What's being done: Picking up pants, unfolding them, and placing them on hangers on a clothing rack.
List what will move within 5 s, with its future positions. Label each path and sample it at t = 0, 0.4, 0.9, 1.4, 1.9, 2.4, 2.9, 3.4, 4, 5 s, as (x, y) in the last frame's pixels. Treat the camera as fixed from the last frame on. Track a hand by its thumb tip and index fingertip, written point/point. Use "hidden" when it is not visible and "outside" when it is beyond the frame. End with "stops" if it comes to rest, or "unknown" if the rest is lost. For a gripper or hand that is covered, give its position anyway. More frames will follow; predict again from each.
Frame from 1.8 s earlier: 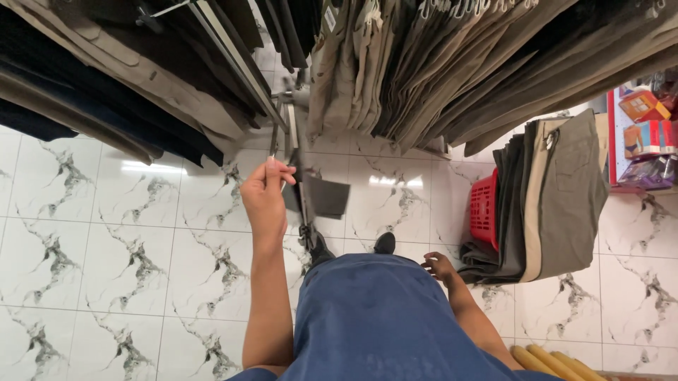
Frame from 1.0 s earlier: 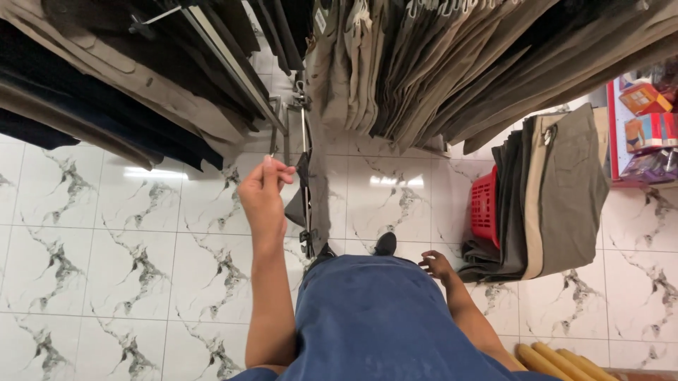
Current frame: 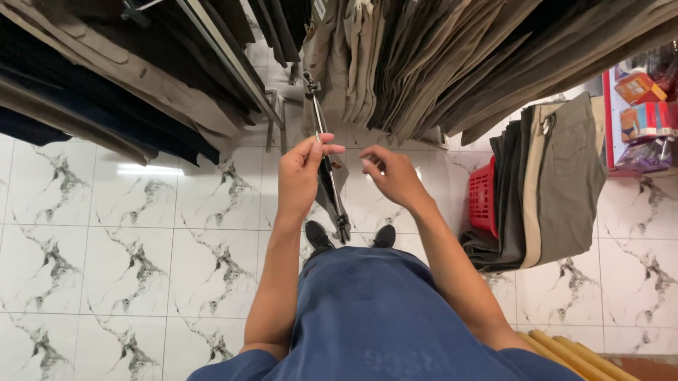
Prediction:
gray pants on a clip hanger: (331, 175) (314, 168) (278, 132) (236, 83) outside outside outside outside outside outside
left hand: (318, 141)/(332, 134) (319, 141)/(333, 134) (300, 172)/(283, 141) (300, 170)/(276, 131) (289, 117)/(278, 77) (300, 69)/(291, 26) (292, 62)/(286, 21) (289, 56)/(284, 48) (273, 62)/(279, 58) (263, 64)/(270, 72)
right hand: (365, 163)/(361, 155) (319, 158)/(332, 168) (306, 126)/(318, 134) (290, 81)/(297, 92) outside/(294, 17) outside outside (310, 67)/(317, 55) (330, 65)/(337, 65) (362, 78)/(366, 82)

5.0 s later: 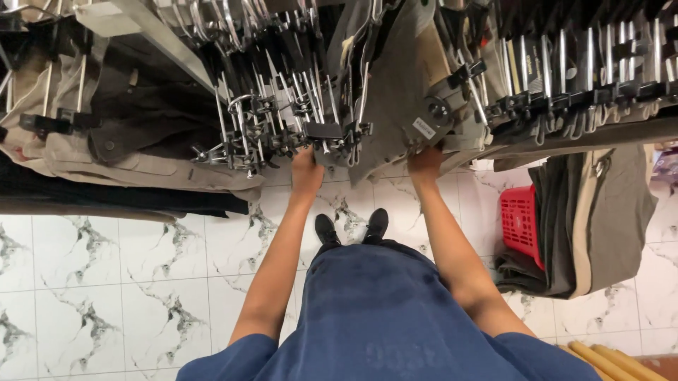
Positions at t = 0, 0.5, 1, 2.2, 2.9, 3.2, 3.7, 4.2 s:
gray pants on a clip hanger: (371, 95) (381, 100) (387, 93) (407, 81) (382, 124) stops
empty black and metal clip hanger: hidden hidden hidden (321, 68) (324, 71) (354, 78) (386, 77) (380, 66)
left hand: (319, 154)/(324, 159) (379, 165)/(380, 142) (389, 168)/(367, 132) (418, 154)/(409, 122) (366, 199)/(363, 169) (344, 220)/(339, 210) (319, 245)/(317, 241) (319, 245)/(316, 242)
right hand: (416, 147)/(419, 149) (403, 163)/(406, 162) (471, 67)/(464, 60) outside (311, 20)/(308, 11) (348, 9)/(345, 8) (396, 6)/(393, 8) (383, 189)/(383, 188)

